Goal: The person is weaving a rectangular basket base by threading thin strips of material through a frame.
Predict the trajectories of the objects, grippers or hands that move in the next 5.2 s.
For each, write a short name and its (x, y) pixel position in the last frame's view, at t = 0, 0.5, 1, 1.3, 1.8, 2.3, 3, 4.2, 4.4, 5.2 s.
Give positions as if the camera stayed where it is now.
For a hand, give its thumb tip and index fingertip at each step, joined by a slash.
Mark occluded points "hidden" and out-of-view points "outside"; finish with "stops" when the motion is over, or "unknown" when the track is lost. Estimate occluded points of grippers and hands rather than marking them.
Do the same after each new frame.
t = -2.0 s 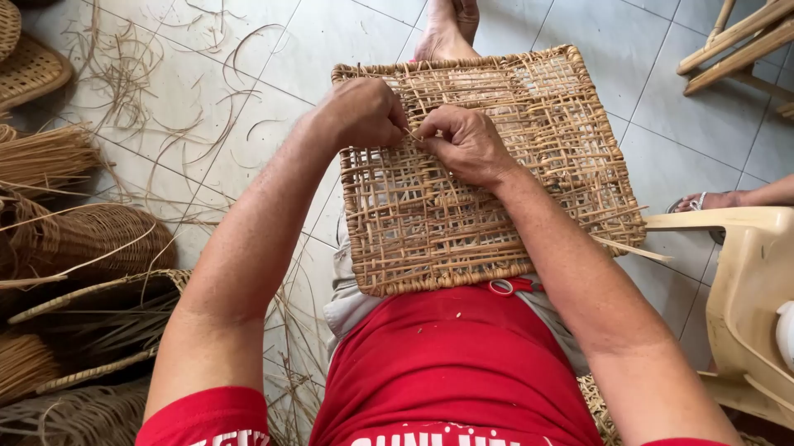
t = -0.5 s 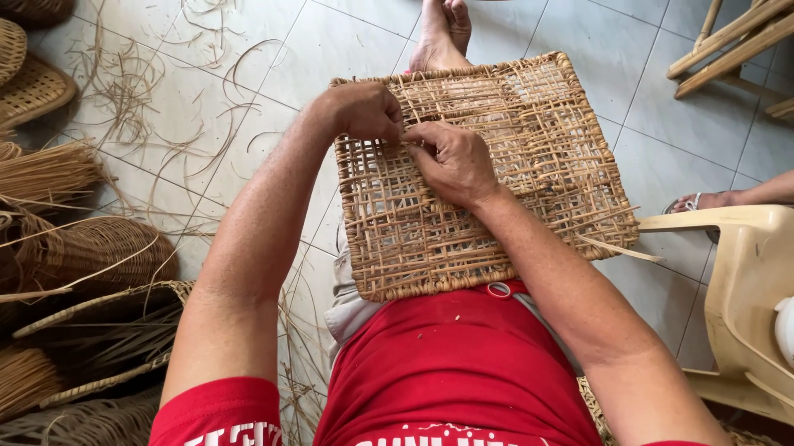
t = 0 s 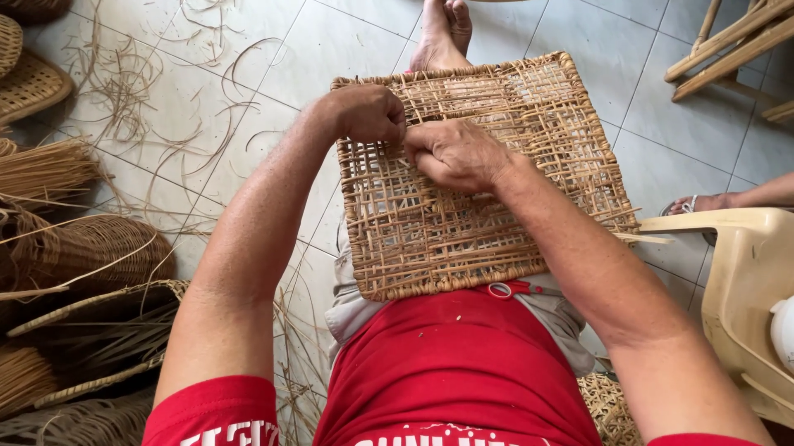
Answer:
thin rattan weaving strip: (404, 136) (406, 139) (407, 126) (401, 120) (403, 101) (416, 108) (399, 115) (402, 89) (406, 85) (402, 111)
left hand: (399, 136)/(396, 141) (399, 141)/(399, 143) (404, 128)/(393, 140) (392, 101)/(388, 113) (394, 70)/(396, 75) (410, 99)/(409, 100) (409, 92)/(393, 98) (417, 71)/(402, 75) (413, 68)/(402, 74) (413, 98)/(394, 107)
right hand: (424, 158)/(418, 164) (409, 158)/(411, 159) (419, 156)/(407, 123) (413, 157)/(403, 127) (420, 144)/(414, 126) (426, 142)/(417, 133) (432, 179)/(410, 163) (400, 103)/(399, 83) (404, 102)/(411, 79) (408, 111)/(399, 106)

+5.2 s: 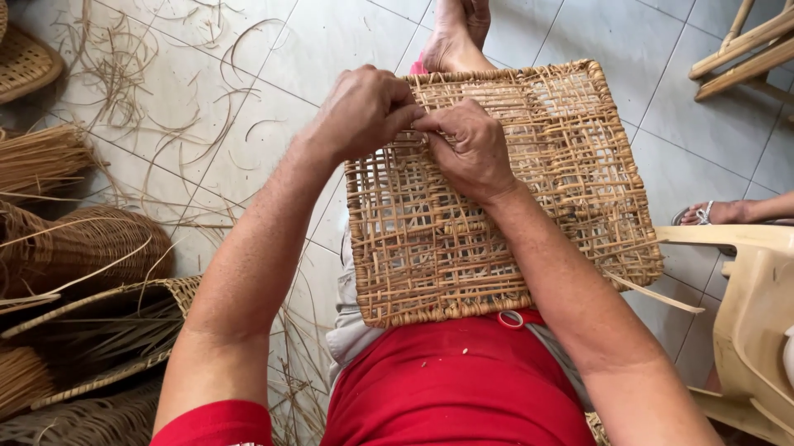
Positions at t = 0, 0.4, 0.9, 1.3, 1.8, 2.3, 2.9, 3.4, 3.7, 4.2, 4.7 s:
thin rattan weaving strip: (416, 128) (422, 130) (423, 133) (425, 142) (423, 135) (423, 135) (421, 145) (420, 147) (416, 147) (419, 139) (408, 139)
left hand: (428, 114)/(406, 122) (427, 115)/(405, 126) (414, 124)/(416, 120) (407, 143)/(412, 147) (406, 153)/(413, 147) (405, 156)/(415, 146) (404, 154)/(416, 146) (409, 158)/(418, 145) (405, 156)/(416, 141) (417, 132)/(411, 138) (401, 109)/(400, 115)
right hand: (422, 129)/(413, 124) (430, 135)/(425, 136) (434, 140)/(428, 138) (435, 143)/(433, 150) (425, 137)/(427, 140) (425, 137)/(426, 139) (429, 150)/(427, 154) (433, 152)/(426, 154) (429, 153)/(423, 158) (427, 151)/(423, 156) (414, 146)/(426, 152)

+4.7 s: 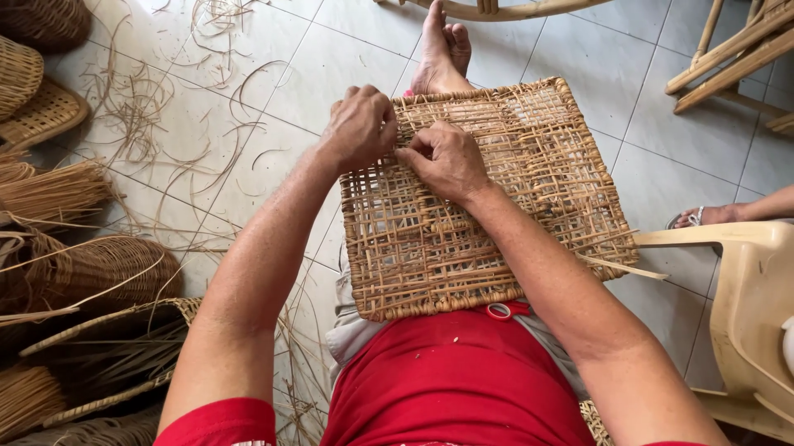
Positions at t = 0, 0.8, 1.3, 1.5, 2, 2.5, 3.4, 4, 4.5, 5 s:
thin rattan weaving strip: (396, 147) (402, 123) (399, 126) (398, 132) (408, 110) (400, 114) (399, 97) (397, 135) stops
left hand: (388, 122)/(388, 128) (403, 95)/(397, 99) (402, 113)/(396, 109) (401, 110)/(396, 111) (400, 105)/(402, 102) (406, 103)/(400, 104) (393, 89)/(396, 88) (387, 137)/(385, 138) (396, 139)/(399, 135) (394, 139)/(401, 133)
right hand: (400, 151)/(412, 157) (419, 155)/(411, 157) (424, 158)/(411, 158) (422, 161)/(408, 163) (421, 149)/(413, 136) (401, 124)/(407, 132) (393, 119)/(396, 114) (406, 138)/(408, 141) stops

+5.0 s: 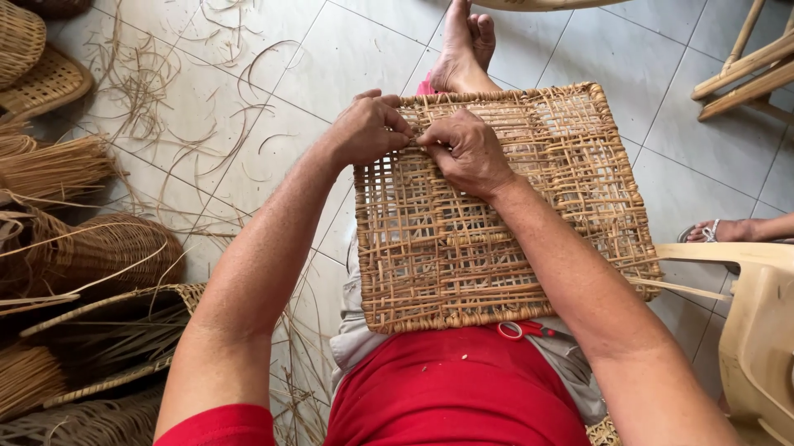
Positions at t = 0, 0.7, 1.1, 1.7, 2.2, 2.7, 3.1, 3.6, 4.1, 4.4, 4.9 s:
thin rattan weaving strip: (416, 141) (418, 140) (420, 141) (422, 141) (420, 143) (424, 139) (417, 136) (425, 122) (415, 127) (413, 123) (417, 116)
left hand: (413, 144)/(420, 137) (408, 147)/(424, 139) (404, 147)/(420, 137) (399, 148)/(419, 139) (412, 159)/(421, 143) (418, 132)/(413, 136) (412, 100)/(410, 103) (438, 103)/(420, 117) (411, 120)/(405, 122) (411, 114)/(407, 119) (415, 113)/(407, 116)
right hand: (426, 146)/(423, 147) (431, 147)/(425, 146) (433, 151)/(429, 149) (434, 148)/(429, 150) (432, 145)/(426, 148) (431, 143)/(425, 146) (425, 140)/(426, 143) (433, 126)/(431, 128) (430, 134)/(418, 129) (439, 137)/(417, 125) (435, 131)/(418, 130)

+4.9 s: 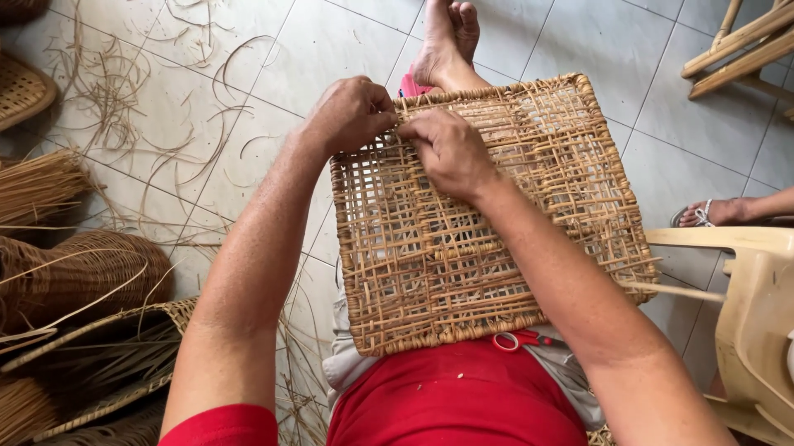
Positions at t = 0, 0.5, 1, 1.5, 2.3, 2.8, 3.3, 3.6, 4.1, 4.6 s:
left hand: (395, 119)/(387, 122) (377, 114)/(387, 113) (376, 125)/(383, 131) (374, 127)/(382, 130) (386, 139)/(379, 134) (379, 131)/(380, 133) (367, 131)/(375, 130) (391, 135)/(384, 133) (398, 124)/(383, 129) (387, 132)/(375, 131)
right hand: (417, 139)/(399, 138) (423, 149)/(393, 131) (412, 130)/(397, 126) (409, 130)/(394, 120) (405, 130)/(392, 119) (398, 128)/(392, 124) (401, 129)/(392, 120) (401, 128)/(394, 122) (397, 130)/(398, 124) (393, 135)/(396, 138)

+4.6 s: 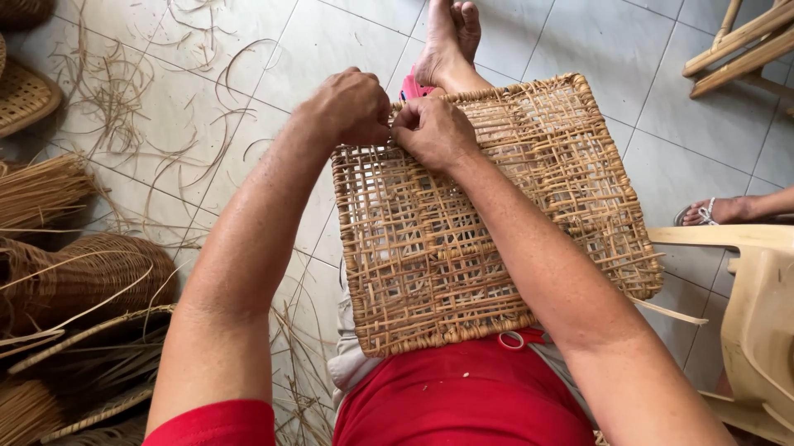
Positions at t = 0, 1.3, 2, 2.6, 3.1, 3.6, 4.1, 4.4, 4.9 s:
rectangular woven basket base: (493, 214) (492, 216) (492, 215) (491, 216) (493, 219) (492, 219) (494, 217) (494, 214) (504, 229)
left hand: (389, 132)/(377, 131) (390, 131)/(384, 136) (390, 135)/(381, 140) (394, 130)/(387, 128) (395, 130)/(388, 128) (402, 132)/(390, 127) (394, 117)/(386, 132) (392, 119)/(388, 124) (407, 199)/(393, 146)
right hand: (394, 135)/(398, 138) (392, 138)/(386, 120) (400, 147)/(395, 151) (395, 159)/(394, 140) (397, 166)/(393, 143) (398, 165)/(395, 149) (399, 166)/(393, 135) (396, 170)/(395, 144) (467, 240)/(465, 189)

